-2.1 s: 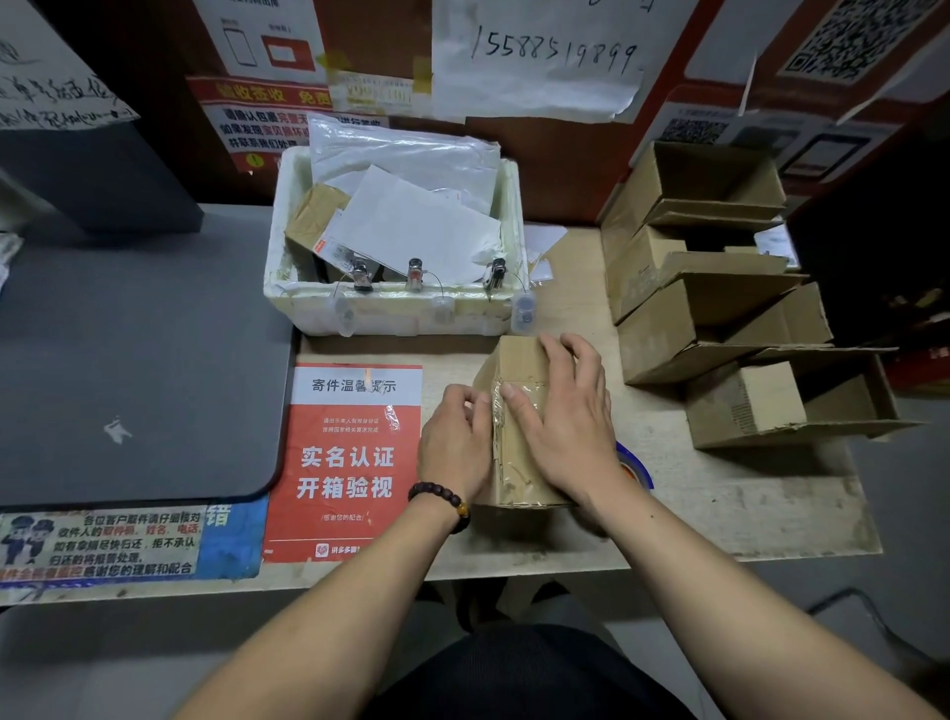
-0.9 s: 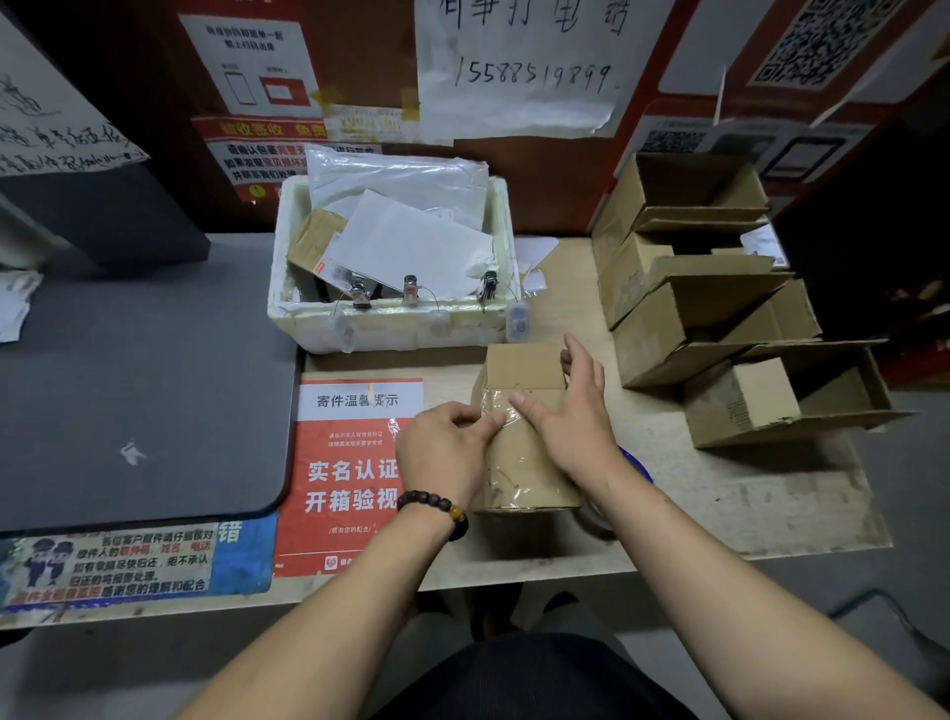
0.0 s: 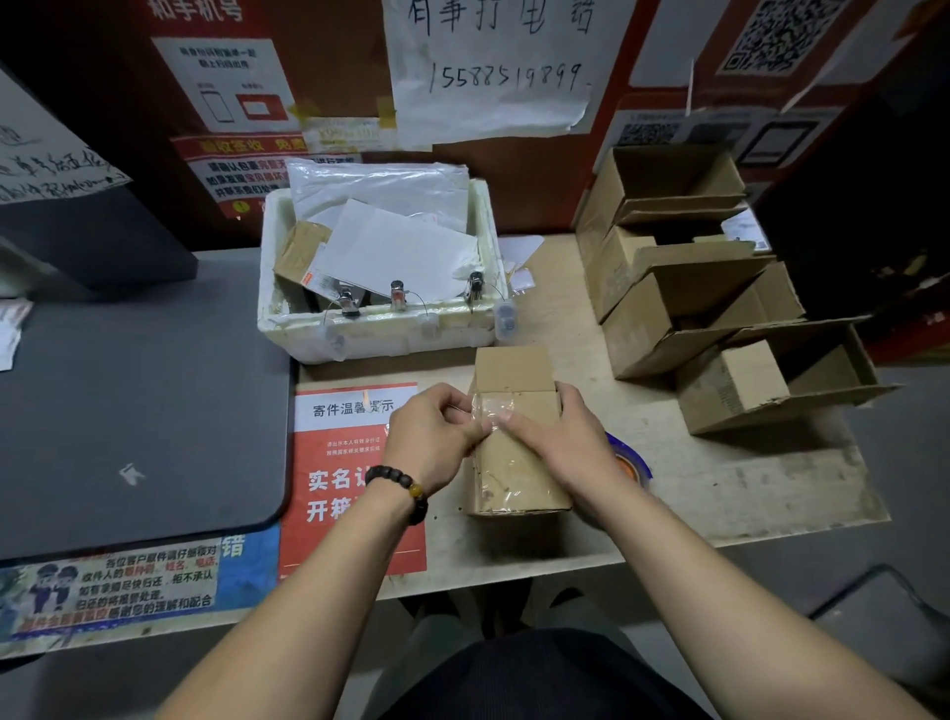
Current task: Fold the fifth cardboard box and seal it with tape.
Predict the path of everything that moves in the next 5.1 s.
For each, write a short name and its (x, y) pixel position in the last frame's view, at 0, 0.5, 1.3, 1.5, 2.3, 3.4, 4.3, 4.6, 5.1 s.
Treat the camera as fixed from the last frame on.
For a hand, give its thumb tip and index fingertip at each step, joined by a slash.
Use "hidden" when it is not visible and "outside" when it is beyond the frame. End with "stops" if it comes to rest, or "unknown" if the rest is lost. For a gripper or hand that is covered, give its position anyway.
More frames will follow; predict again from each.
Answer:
small brown cardboard box: (517, 432) (467, 431) (458, 456) (457, 457) (465, 459) (465, 459) (456, 453) stops
blue and orange tape dispenser: (625, 466) (625, 466) (601, 470) (596, 470) (592, 453) (616, 484) stops
left hand: (490, 428)/(472, 418) (489, 447)/(432, 406) (463, 469)/(419, 436) (455, 464)/(407, 434) (527, 424)/(520, 436) (541, 404)/(534, 418) (500, 447)/(488, 458) (498, 451)/(481, 464) (514, 448)/(465, 450)
right hand: (496, 410)/(541, 381) (517, 422)/(502, 412) (609, 462)/(607, 436) (599, 464)/(614, 444) (601, 476)/(585, 400) (600, 397)/(582, 380) (533, 456)/(535, 469) (534, 454)/(530, 471) (530, 455)/(520, 470)

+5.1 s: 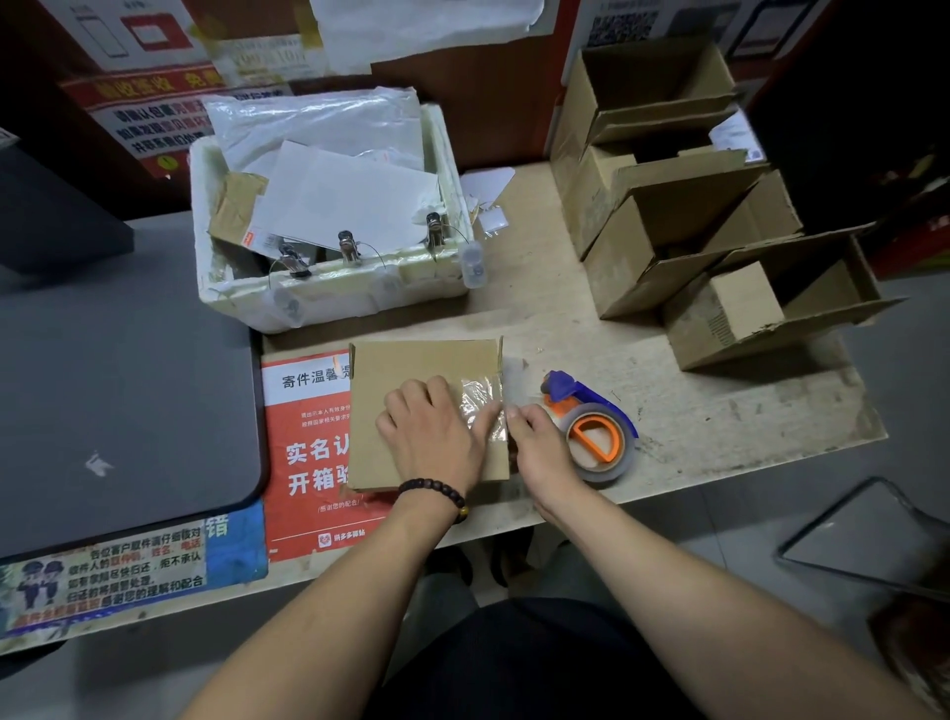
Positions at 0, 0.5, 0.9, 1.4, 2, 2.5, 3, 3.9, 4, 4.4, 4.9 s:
blue and orange tape dispenser: (592, 430) (592, 430) (592, 430) (592, 430) (592, 430) (587, 427) (581, 403) (593, 446) (596, 442) (587, 465) (587, 465)
left hand: (493, 401)/(441, 407) (455, 422)/(405, 397) (442, 424)/(376, 396) (446, 422)/(379, 397) (446, 421)/(378, 394) (444, 416)/(391, 392) (515, 387)/(513, 393) (504, 351)/(498, 371) (507, 361)/(499, 378) (465, 363)/(459, 384) (478, 432)/(462, 447)
right hand: (511, 406)/(503, 423) (509, 408)/(496, 419) (509, 401)/(506, 420) (480, 399)/(505, 430) (538, 389)/(530, 386) (582, 419)/(593, 377) (591, 425)/(569, 347) (603, 432)/(578, 387) (601, 424)/(577, 385) (495, 401)/(503, 399) (534, 424)/(527, 450)

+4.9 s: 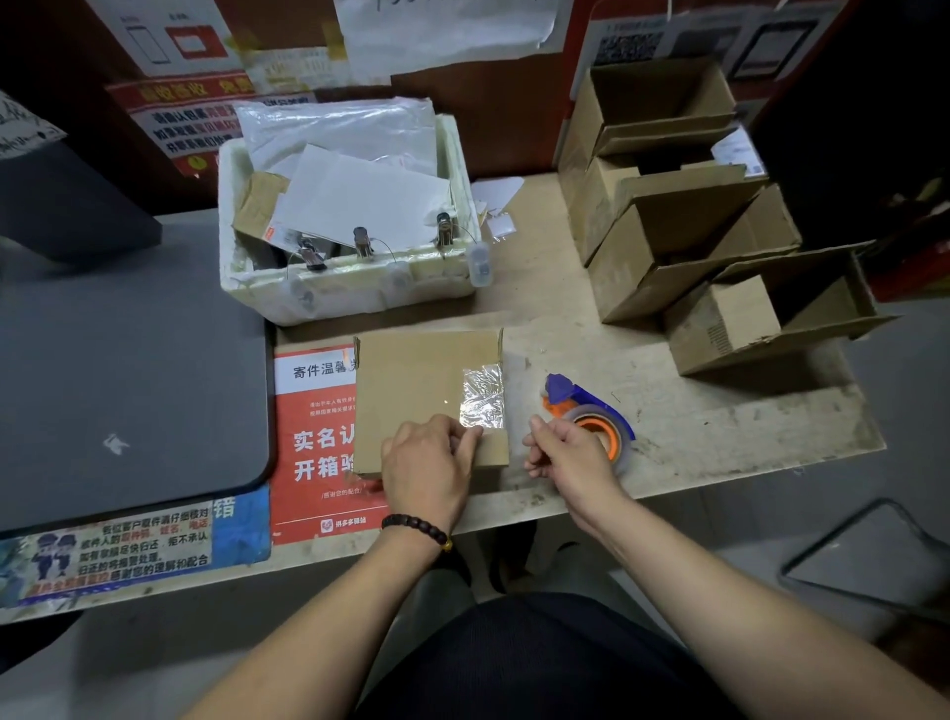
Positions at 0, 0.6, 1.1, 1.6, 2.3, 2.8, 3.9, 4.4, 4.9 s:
small brown cardboard box: (430, 401) (429, 401) (429, 400) (426, 393) (438, 393) (437, 395) (437, 364) (451, 354) (464, 351)
left hand: (478, 424)/(462, 439) (469, 430)/(399, 419) (449, 422)/(392, 397) (438, 414)/(393, 394) (474, 423)/(399, 389) (471, 425)/(397, 390) (393, 423)/(407, 403) (429, 397)/(374, 361) (426, 380)/(425, 363)
right hand: (532, 420)/(525, 445) (519, 426)/(517, 455) (523, 424)/(516, 439) (481, 420)/(513, 442) (491, 369)/(502, 391) (487, 359)/(501, 374) (513, 389)/(522, 394) (536, 364)/(532, 374) (487, 374)/(486, 353)

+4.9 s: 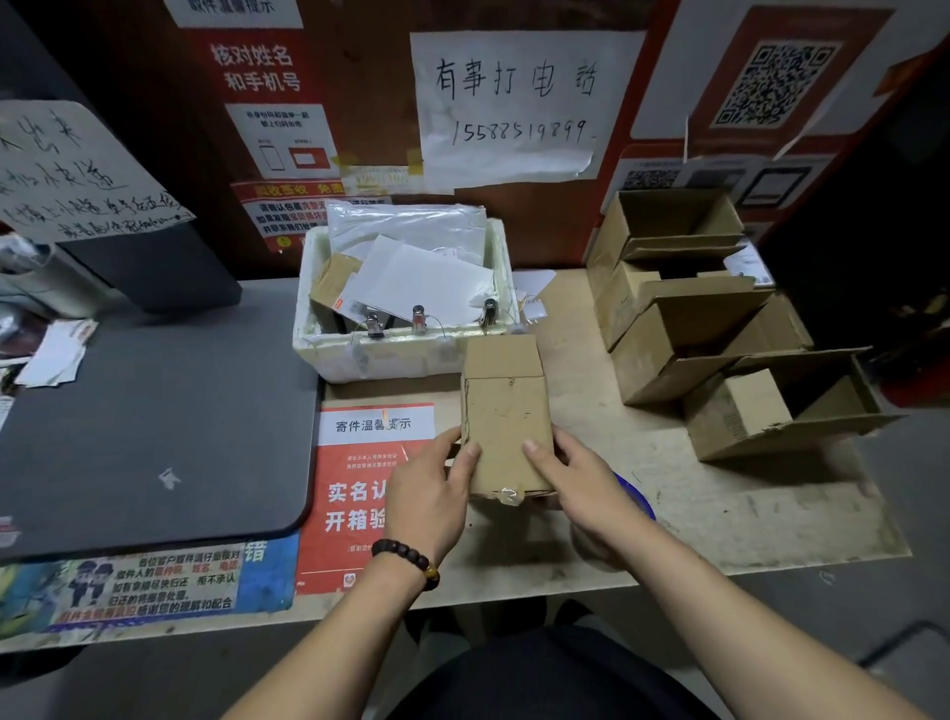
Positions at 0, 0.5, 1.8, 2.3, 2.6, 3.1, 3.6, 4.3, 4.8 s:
small brown cardboard box: (506, 417) (513, 431) stops
left hand: (470, 440)/(469, 426) (477, 457)/(475, 447) (483, 430)/(473, 427) (482, 413)/(469, 412) (477, 434)/(467, 433) (471, 448)/(461, 460) (476, 470)/(458, 478) (478, 449)/(458, 471) (465, 432)/(465, 438)
right hand: (524, 440)/(522, 421) (523, 451)/(558, 394) (502, 368)/(505, 367) (501, 368)/(504, 366) (502, 369)/(506, 369) (502, 367)/(505, 366) (500, 370)/(504, 367) stops

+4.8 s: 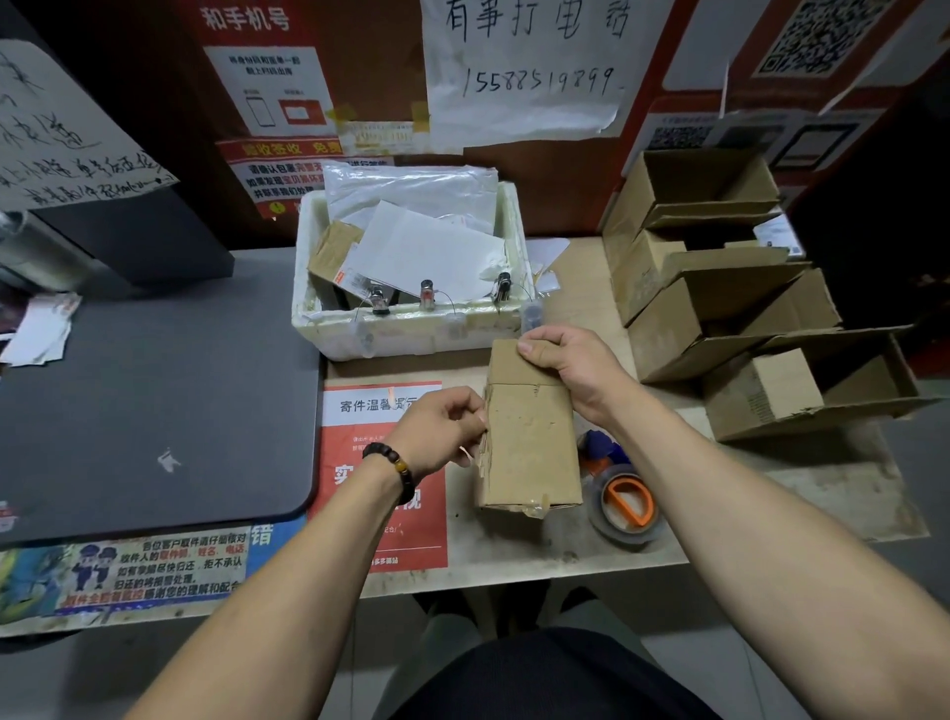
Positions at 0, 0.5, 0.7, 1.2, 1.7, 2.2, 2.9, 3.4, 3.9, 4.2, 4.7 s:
small brown cardboard box: (530, 426) (532, 419) (530, 419) (530, 421) (528, 427) (530, 429) (547, 453) stops
blue and orange tape dispenser: (620, 493) (620, 493) (620, 493) (620, 493) (620, 493) (619, 494) (638, 421) (628, 409) (672, 403) (674, 402) (597, 494)
left hand: (481, 418)/(482, 425) (493, 415)/(480, 423) (493, 373)/(483, 392) (506, 450)/(477, 466) (501, 453)/(471, 472) (506, 462)/(471, 466) (571, 384)/(567, 398) (574, 382)/(551, 418) (440, 332)/(461, 347) (533, 320)/(533, 347) (523, 347)/(535, 370)
right hand: (517, 348)/(516, 347) (518, 343)/(520, 347) (518, 344)/(520, 346) (514, 345)/(516, 347) (561, 362)/(560, 351) (633, 486)/(644, 474) (648, 425)/(632, 359) (610, 412)/(611, 349) (677, 385)/(653, 331) (667, 400)/(661, 356) (617, 385)/(614, 366)

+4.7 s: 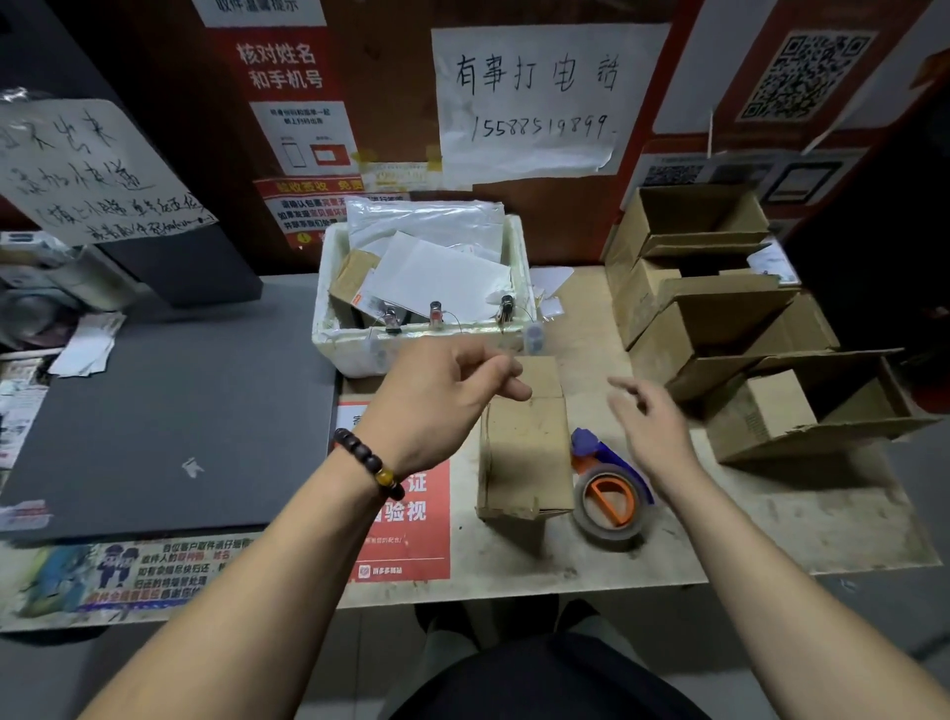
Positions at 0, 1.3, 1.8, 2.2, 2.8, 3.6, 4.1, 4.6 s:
left hand: (511, 354)/(522, 375) (466, 397)/(467, 416) (493, 396)/(481, 405) (493, 397)/(478, 413) (496, 423)/(478, 412) (488, 405)/(477, 415) (486, 416)/(477, 423) (488, 428)/(478, 423)
right hand: (610, 399)/(608, 382) (513, 389)/(525, 408) (508, 401)/(524, 414) (506, 400)/(523, 407) (516, 399)/(531, 377) (531, 397)/(522, 383) (519, 427)/(525, 391) (538, 418)/(547, 390)

